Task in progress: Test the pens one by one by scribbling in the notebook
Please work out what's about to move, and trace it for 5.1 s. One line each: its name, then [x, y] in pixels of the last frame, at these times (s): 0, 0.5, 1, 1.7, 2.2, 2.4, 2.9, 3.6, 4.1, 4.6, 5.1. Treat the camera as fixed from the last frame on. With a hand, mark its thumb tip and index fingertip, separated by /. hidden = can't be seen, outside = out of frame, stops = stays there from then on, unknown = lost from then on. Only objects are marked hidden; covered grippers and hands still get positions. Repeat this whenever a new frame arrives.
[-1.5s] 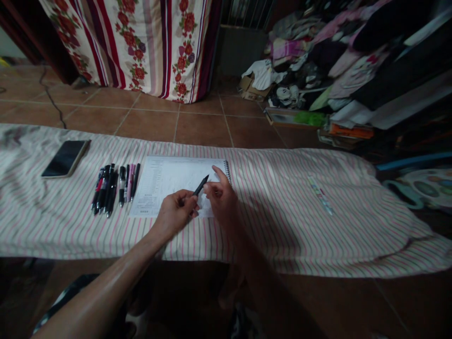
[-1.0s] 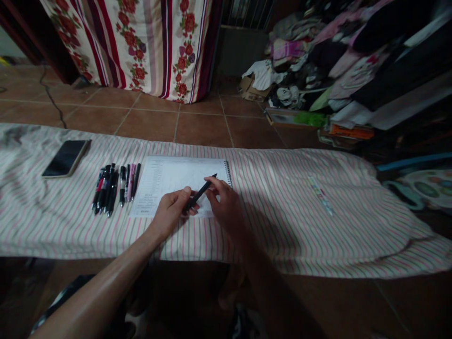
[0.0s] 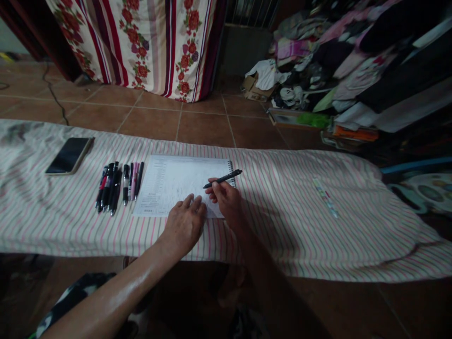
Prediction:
black click pen: [222, 179] [225, 180] [225, 181] [223, 181] [225, 181] [231, 179] [251, 173] [280, 178] [271, 186] [260, 187] [258, 187]
right hand: [212, 182]/[207, 182] [216, 182]/[210, 182] [215, 182]/[209, 183] [213, 184]/[207, 182] [216, 183]/[211, 180] [221, 180]/[216, 177] [243, 177]/[237, 176] [275, 183]/[281, 180] [270, 190]/[274, 190] [262, 191]/[265, 193] [259, 191]/[263, 193]

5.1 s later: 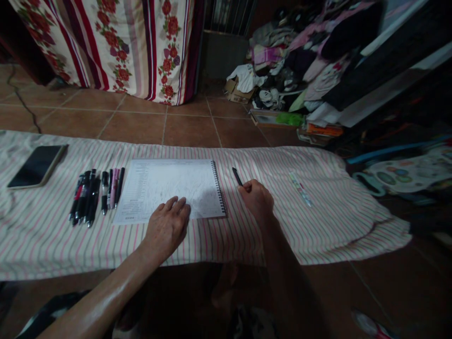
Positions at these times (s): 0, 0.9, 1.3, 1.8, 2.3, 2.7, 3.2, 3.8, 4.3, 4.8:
slim dark pen with pale tip: [119, 187] [119, 187] [119, 187] [119, 187] [119, 187] [119, 187] [121, 185] [117, 183] [107, 168] [113, 169]
left hand: [184, 216]/[190, 209] [178, 209]/[182, 204] [138, 197]/[142, 192] [103, 193]/[109, 190] [111, 189]/[114, 186] [117, 185]/[118, 189] [121, 185]/[116, 188] [119, 183]/[114, 187] [108, 172]/[110, 178] [114, 170]/[118, 175]
right hand: [241, 187]/[245, 189] [202, 188]/[200, 187] [190, 187]/[188, 187] [182, 185]/[181, 185] [182, 186]/[180, 185] [183, 184]/[181, 183] stops

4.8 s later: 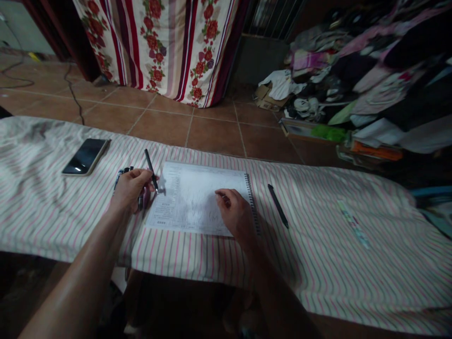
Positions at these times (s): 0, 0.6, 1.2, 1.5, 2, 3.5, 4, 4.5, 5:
slim dark pen with pale tip: [152, 171] [151, 175] [148, 177] [149, 180] [152, 181] [153, 185] stops
black and clear click pen: [139, 186] [139, 186] [139, 186] [139, 186] [139, 186] [139, 186] [135, 180] [127, 169] [166, 182]
left hand: [153, 173]/[155, 178] [157, 173]/[152, 174] [153, 179]/[148, 180] [153, 183]/[147, 179] [154, 184]/[149, 181] [151, 188]/[144, 186] [150, 184]/[141, 185] [135, 165]/[133, 172] [158, 180]/[162, 179]
right hand: [219, 196]/[215, 195] [218, 196]/[214, 194] [217, 196]/[213, 195] [217, 196]/[213, 195] [217, 196]/[213, 195] [214, 196]/[210, 196] [216, 196]/[211, 196] [215, 196]/[210, 196] [204, 197]/[202, 195]

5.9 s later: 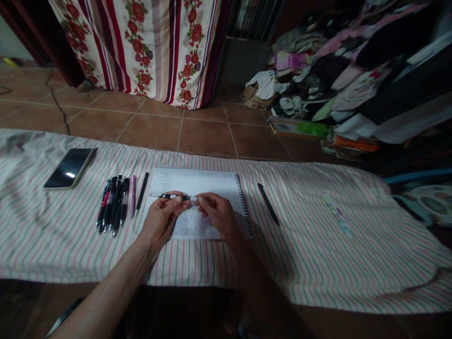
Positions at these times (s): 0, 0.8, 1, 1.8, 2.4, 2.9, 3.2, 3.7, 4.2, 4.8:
black and clear click pen: [173, 197] [180, 199] [182, 197] [180, 195] [180, 197] [180, 197] [181, 198] [180, 198] [182, 198] [183, 199]
left hand: [184, 198]/[181, 195] [198, 201]/[194, 195] [200, 199]/[196, 195] [194, 196]/[191, 193] [198, 197]/[194, 195] [195, 197]/[191, 195] [198, 199]/[195, 196] [196, 198]/[192, 195] [198, 198]/[194, 196] [199, 199]/[195, 197]
right hand: [198, 198]/[195, 200] [207, 194]/[205, 204] [208, 194]/[207, 203] [211, 190]/[206, 199] [208, 194]/[208, 201] [207, 194]/[207, 196] [207, 195]/[207, 203] [208, 194]/[206, 200] [207, 201]/[207, 198] [210, 197]/[209, 201]

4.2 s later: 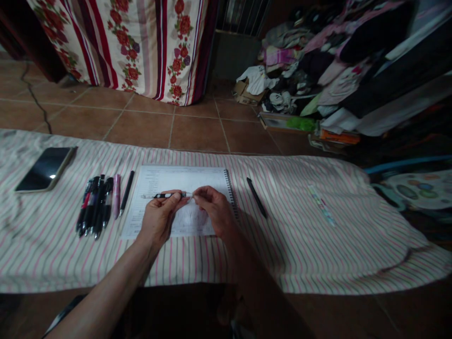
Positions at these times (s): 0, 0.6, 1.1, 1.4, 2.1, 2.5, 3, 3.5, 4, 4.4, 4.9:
small clear pen tip cone: hidden hidden hidden hidden hidden [193, 195] [195, 194] [196, 191] [196, 190] [199, 189] [200, 188]
left hand: [183, 195]/[180, 193] [184, 195]/[182, 194] [183, 195]/[180, 193] [183, 195]/[180, 193] [181, 194]/[178, 193] [179, 194]/[177, 192] [178, 194]/[177, 193] [178, 196]/[177, 189] [174, 196]/[175, 190] stops
right hand: [193, 197]/[194, 195] [196, 193]/[196, 197] [196, 189]/[195, 201] [193, 194]/[194, 201] [197, 192]/[196, 195] [199, 193]/[197, 193] [201, 193]/[198, 191] [199, 191]/[199, 187] [201, 187]/[199, 187] [204, 188]/[201, 186] [205, 187]/[203, 185]

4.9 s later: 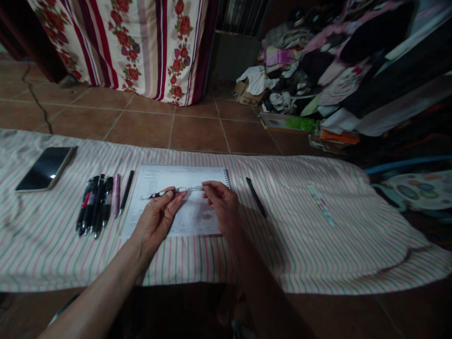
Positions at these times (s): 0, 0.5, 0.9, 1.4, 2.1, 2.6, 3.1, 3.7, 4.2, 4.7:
small clear pen tip cone: [200, 187] [203, 187] [212, 189] [215, 194] hidden hidden hidden hidden hidden hidden
right hand: [205, 187]/[203, 185] [209, 185]/[207, 183] [217, 190]/[213, 188] [218, 195]/[215, 193] [221, 196]/[216, 191] [200, 199]/[199, 191] [202, 195]/[198, 194] [206, 195]/[202, 195] [204, 200]/[202, 199] [211, 196]/[208, 196]

